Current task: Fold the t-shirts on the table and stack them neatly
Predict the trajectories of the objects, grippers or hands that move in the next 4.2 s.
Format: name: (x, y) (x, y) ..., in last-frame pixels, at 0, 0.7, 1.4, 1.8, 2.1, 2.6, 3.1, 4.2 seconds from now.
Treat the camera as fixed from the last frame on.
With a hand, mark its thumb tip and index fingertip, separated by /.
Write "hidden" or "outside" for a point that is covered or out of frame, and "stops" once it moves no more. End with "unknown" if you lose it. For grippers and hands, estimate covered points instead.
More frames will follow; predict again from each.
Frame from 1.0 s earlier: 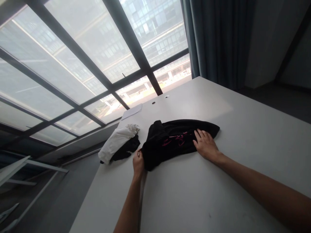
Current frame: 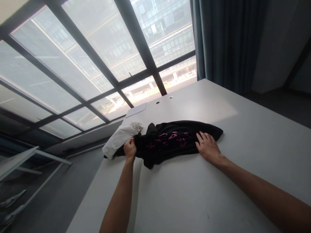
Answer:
black t-shirt with pink lettering: (176, 139) (170, 141) (172, 143) (171, 143) (171, 143) (172, 153) (183, 159) (184, 167)
left hand: (134, 139)/(136, 139) (141, 144)/(141, 140) (136, 149)/(137, 148) (139, 160)/(143, 151) (144, 163)/(149, 153) (148, 169)/(152, 166) (149, 179)/(153, 173) (135, 196)/(136, 188)
right hand: (197, 142)/(197, 134) (188, 150)/(185, 141) (199, 132)/(194, 129) (179, 169)/(176, 167) (177, 158)/(174, 148) (202, 143)/(203, 141) (243, 140)/(243, 138) (229, 162)/(230, 151)

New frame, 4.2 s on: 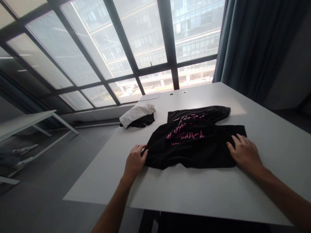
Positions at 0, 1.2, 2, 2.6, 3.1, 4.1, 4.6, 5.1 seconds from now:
left hand: (148, 150)/(148, 146) (161, 146)/(163, 138) (171, 161)/(176, 153) (170, 165)/(176, 164) (180, 180)/(187, 177) (168, 110)/(167, 110) (158, 98)/(157, 97) (171, 106)/(170, 104)
right hand: (229, 143)/(231, 136) (242, 134)/(246, 132) (266, 128)/(269, 123) (223, 166)/(218, 162) (244, 173)/(243, 175) (219, 102)/(223, 101) (208, 89)/(210, 87) unknown

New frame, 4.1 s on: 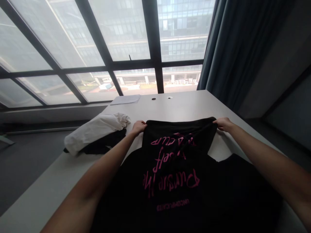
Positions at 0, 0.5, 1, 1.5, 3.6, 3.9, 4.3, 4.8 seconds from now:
black t-shirt with pink lettering: (176, 173) (172, 164) (172, 166) (174, 166) (172, 169) (171, 167) (173, 172) (179, 182)
left hand: (147, 126)/(146, 125) (135, 107)/(134, 106) (152, 119)/(151, 116) (152, 119)/(149, 115) outside outside outside (146, 208)/(154, 189)
right hand: (209, 120)/(214, 119) (197, 102)/(200, 100) unknown

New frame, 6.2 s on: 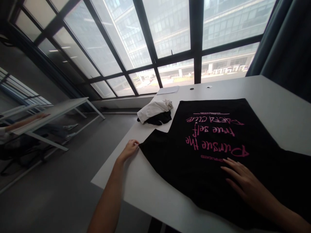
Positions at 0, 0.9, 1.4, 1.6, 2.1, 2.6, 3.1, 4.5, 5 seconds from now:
left hand: (139, 143)/(139, 144) (148, 142)/(151, 137) (156, 133)/(155, 133) (158, 130)/(157, 130) (173, 152)/(177, 143) (180, 143)/(183, 135) (189, 121)/(191, 118) (194, 99)/(196, 98) (184, 99)/(187, 97)
right hand: (227, 180)/(220, 168) (227, 182)/(221, 168) (227, 181)/(221, 168) (227, 181)/(221, 168) (236, 175)/(229, 160) (237, 155)/(228, 148) (277, 118)/(266, 117) (228, 95)/(221, 95) (244, 92)/(237, 91)

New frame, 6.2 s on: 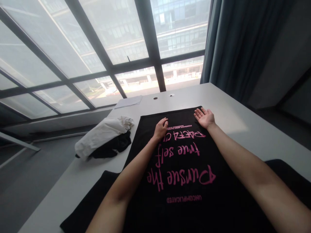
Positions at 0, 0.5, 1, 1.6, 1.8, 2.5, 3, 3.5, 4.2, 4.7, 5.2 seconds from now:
left hand: (168, 122)/(168, 120) (173, 141)/(174, 138) (169, 144)/(172, 141) (167, 144)/(171, 140) (168, 144)/(171, 139) (168, 144)/(172, 139) (168, 145)/(172, 139) (170, 145)/(174, 141) (248, 188)/(239, 164) (251, 194)/(243, 169) unknown
right hand: (205, 109)/(200, 107) (193, 135)/(188, 131) (202, 142)/(194, 139) (226, 134)/(214, 131) (263, 131)/(244, 129) (271, 156)/(266, 149) (264, 156)/(258, 144) (250, 160)/(246, 145) (245, 161)/(240, 146) (250, 158)/(247, 144) (249, 161)/(242, 147)

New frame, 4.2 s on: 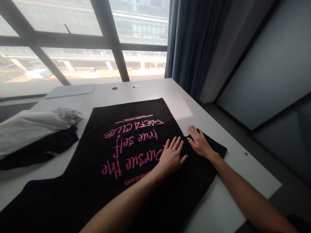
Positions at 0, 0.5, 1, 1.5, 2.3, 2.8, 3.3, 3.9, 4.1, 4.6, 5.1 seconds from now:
right hand: (188, 139)/(186, 129) (191, 136)/(190, 127) (191, 138)/(187, 129) (192, 138)/(190, 129) (192, 137)/(190, 129) (203, 130)/(200, 121) (200, 150)/(199, 136) (187, 180)/(187, 159) (187, 183)/(188, 161) (212, 146)/(213, 133) (218, 143)/(218, 144)

